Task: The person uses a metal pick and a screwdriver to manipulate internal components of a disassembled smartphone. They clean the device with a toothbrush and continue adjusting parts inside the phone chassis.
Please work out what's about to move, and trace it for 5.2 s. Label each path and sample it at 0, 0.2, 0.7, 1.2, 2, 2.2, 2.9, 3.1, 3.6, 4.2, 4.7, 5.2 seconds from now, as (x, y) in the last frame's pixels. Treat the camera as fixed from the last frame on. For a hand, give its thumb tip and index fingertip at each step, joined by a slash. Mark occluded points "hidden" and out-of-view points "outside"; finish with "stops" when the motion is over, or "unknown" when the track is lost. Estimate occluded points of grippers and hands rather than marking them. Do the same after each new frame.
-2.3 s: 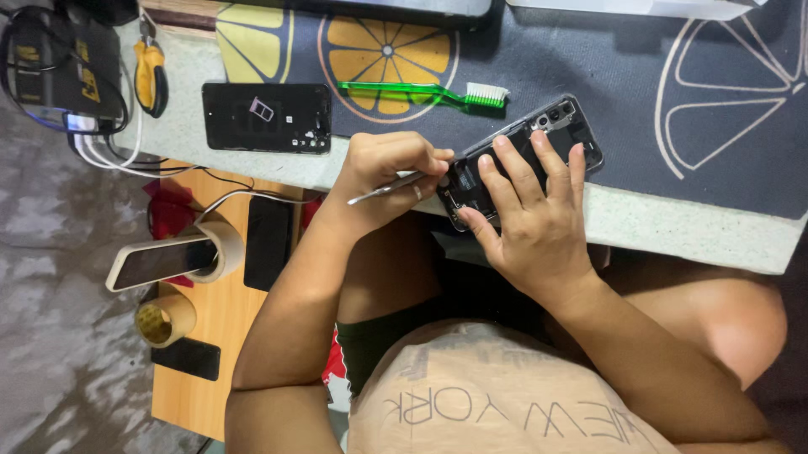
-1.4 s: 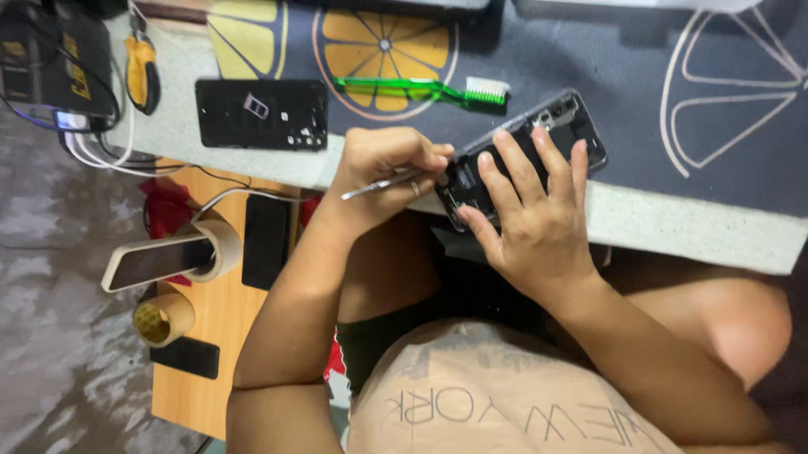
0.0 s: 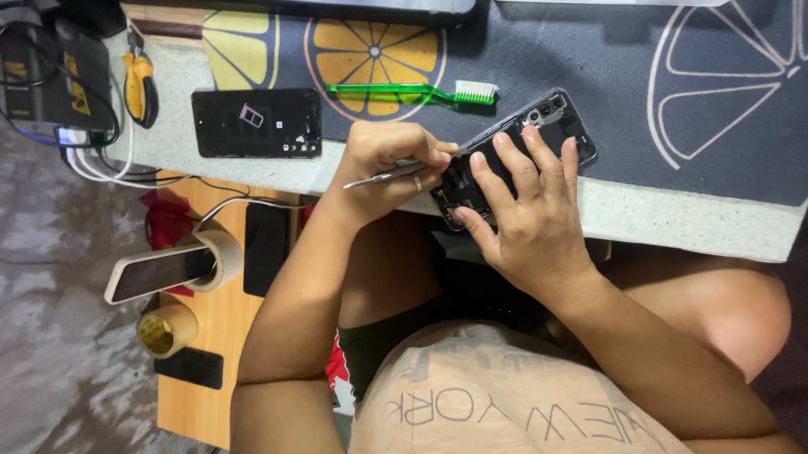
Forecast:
thin metal pick: (393, 173) (388, 169) (393, 167) (398, 172) (397, 171) (403, 174) (402, 170) (409, 167) (420, 169) (420, 173) (424, 166) (416, 173)
left hand: (447, 167)/(434, 159) (442, 165)/(438, 154) (454, 160)/(446, 151) (449, 168)/(436, 158) (446, 167)/(439, 158) (451, 165)/(441, 159) (455, 159)/(451, 153) (456, 165)/(444, 160) (462, 160)/(456, 151) stops

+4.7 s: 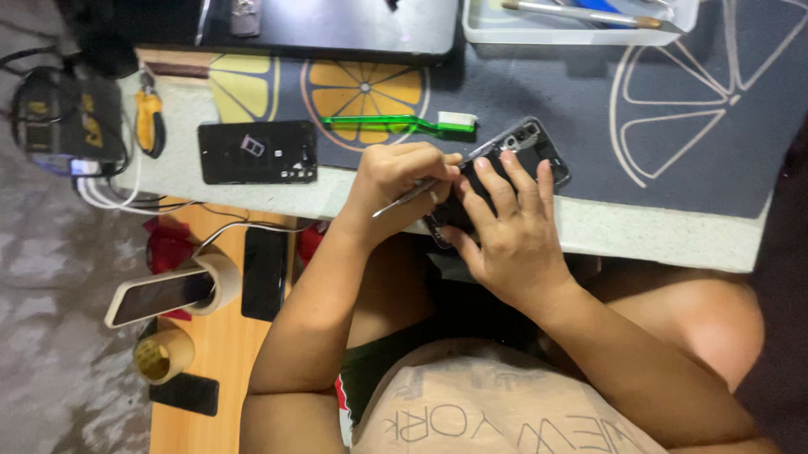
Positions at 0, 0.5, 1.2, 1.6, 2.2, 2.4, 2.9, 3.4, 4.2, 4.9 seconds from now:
opened black smartphone chassis: (496, 182) (494, 182) (495, 183) (498, 180) (495, 185) (489, 181) (489, 194) (486, 193) (489, 197) (490, 198)
thin metal pick: (413, 192) (405, 198) (412, 212) (410, 203) (410, 182) (399, 179) (420, 189) (395, 196) (424, 210) (423, 212)
left hand: (448, 188)/(442, 180) (449, 183)/(439, 180) (449, 193)/(443, 187) (450, 185)/(444, 179) (445, 166)/(436, 164) (437, 152)/(427, 147) (449, 163)/(443, 160) (422, 175)/(421, 155) (453, 192)/(447, 183) (449, 192)/(442, 190)
right hand: (445, 235)/(461, 184) (449, 235)/(460, 181) (446, 235)/(457, 183) (449, 235)/(460, 183) (477, 177)/(484, 136) (479, 163)/(483, 154) (487, 159)/(485, 163) (484, 136)/(483, 137) (480, 173)/(475, 154) (478, 175)/(465, 159)

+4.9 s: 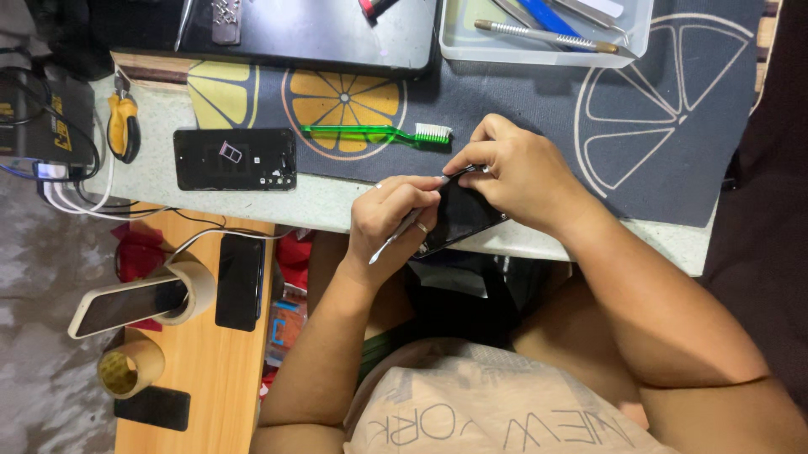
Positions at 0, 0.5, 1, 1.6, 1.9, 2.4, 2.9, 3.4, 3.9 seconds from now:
thin metal pick: (409, 219) (408, 218) (411, 216) (401, 202) (400, 202) (405, 205) (402, 203) (398, 194) (369, 179)
left hand: (435, 200)/(428, 198) (436, 200)/(429, 198) (438, 201)/(431, 197) (433, 201)/(427, 191) (433, 199)/(427, 191) (437, 200)/(429, 193) (436, 201)/(429, 194) (431, 187)/(430, 181) (401, 165)/(394, 158)
right hand: (461, 184)/(449, 169) (465, 182)/(461, 168) (467, 181)/(466, 167) (466, 183)/(466, 166) (467, 183)/(466, 166) (466, 185)/(466, 169) (468, 185)/(466, 169) (470, 182)/(467, 164) (475, 170)/(468, 155)

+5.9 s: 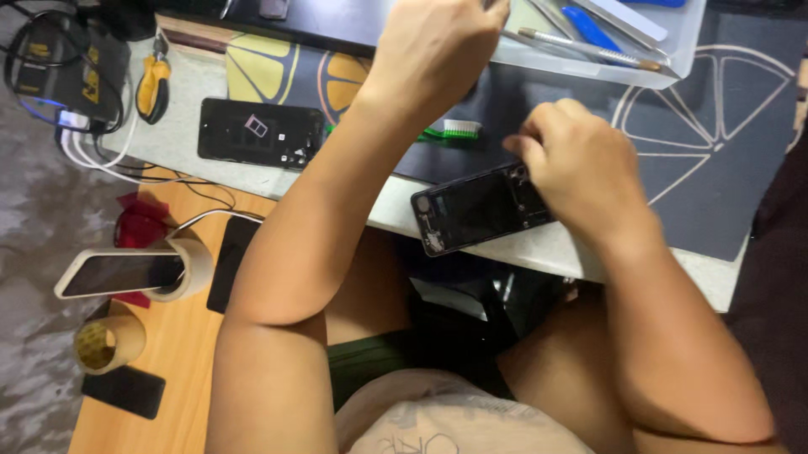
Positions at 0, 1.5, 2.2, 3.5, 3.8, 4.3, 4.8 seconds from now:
opened black smartphone chassis: (490, 207) (573, 115) (641, 86) (570, 111) (568, 105) (471, 179) (467, 175)
thin metal pick: (515, 37) hidden (475, 74) stops
green toothbrush: (423, 131) (369, 199) (454, 219) (423, 257) (470, 209) (407, 248) (451, 186)
left hand: (477, 34)/(481, 22) (332, 197)/(345, 185) (438, 186)/(452, 183) (406, 224)/(406, 220) (442, 200)/(449, 196) (409, 242)/(404, 231) (426, 206)/(445, 156)
right hand: (512, 142)/(531, 140) (599, 116)/(624, 78) (685, 61)/(699, 49) (609, 82)/(620, 79) (601, 82)/(623, 67) (480, 203)/(495, 137) (503, 177)/(504, 115)

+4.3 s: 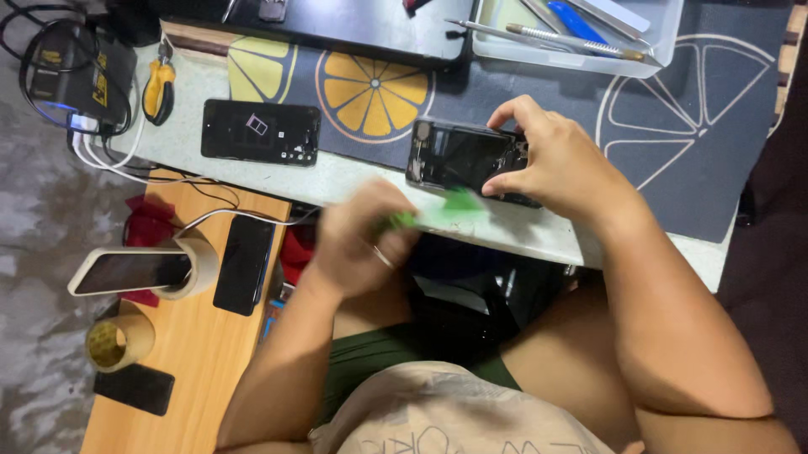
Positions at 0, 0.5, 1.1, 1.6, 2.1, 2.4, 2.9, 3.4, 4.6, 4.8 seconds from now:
opened black smartphone chassis: (476, 163) (464, 158) (466, 161) (469, 156) (462, 159) (462, 159) (459, 161) (461, 163) (456, 178) (456, 178)
green toothbrush: (419, 216) (461, 161) (460, 161) (408, 116) (388, 115) (389, 114) (387, 116) (388, 116) (498, 22) (541, 4)
left hand: (415, 223)/(411, 212) (430, 190)/(450, 138) (430, 188)/(446, 138) (446, 161)/(406, 104) (433, 157)/(404, 124) (434, 158)/(403, 125) (436, 161)/(404, 130) (436, 161)/(403, 131) (462, 30)/(491, 10) (521, 5)/outside
right hand: (485, 186)/(500, 120) (508, 160)/(508, 98) (508, 162)/(510, 101) (504, 160)/(506, 107) (511, 135)/(504, 103) (504, 135)/(508, 99) (505, 138)/(508, 94) (510, 139)/(509, 98) (413, 304)/(408, 297) (412, 307)/(404, 300)

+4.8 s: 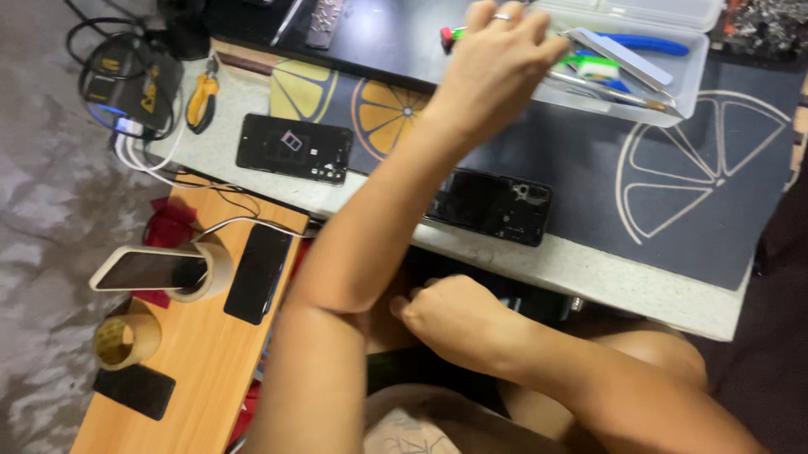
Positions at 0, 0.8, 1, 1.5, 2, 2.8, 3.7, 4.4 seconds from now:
opened black smartphone chassis: (484, 206) (484, 206) (484, 206) (460, 191) (499, 189) (504, 194) stops
silver screwdriver with red cap: (457, 35) (461, 44) (401, 93) (387, 149) (391, 139) (420, 138) (431, 134) (409, 127)
left hand: (538, 58)/(556, 51) (440, 29)/(432, 33) (404, 89)/(399, 88) (375, 171)/(365, 159) (374, 158)/(362, 149) (429, 139)/(427, 130) (426, 135)/(426, 127) (401, 130)/(404, 128)
right hand: (422, 320)/(414, 313) (528, 159)/(535, 149) (588, 129)/(599, 120) (466, 227)/(456, 174) (494, 213)/(498, 168) (497, 149)/(490, 131) (495, 144)/(495, 137) (501, 135)/(502, 135)

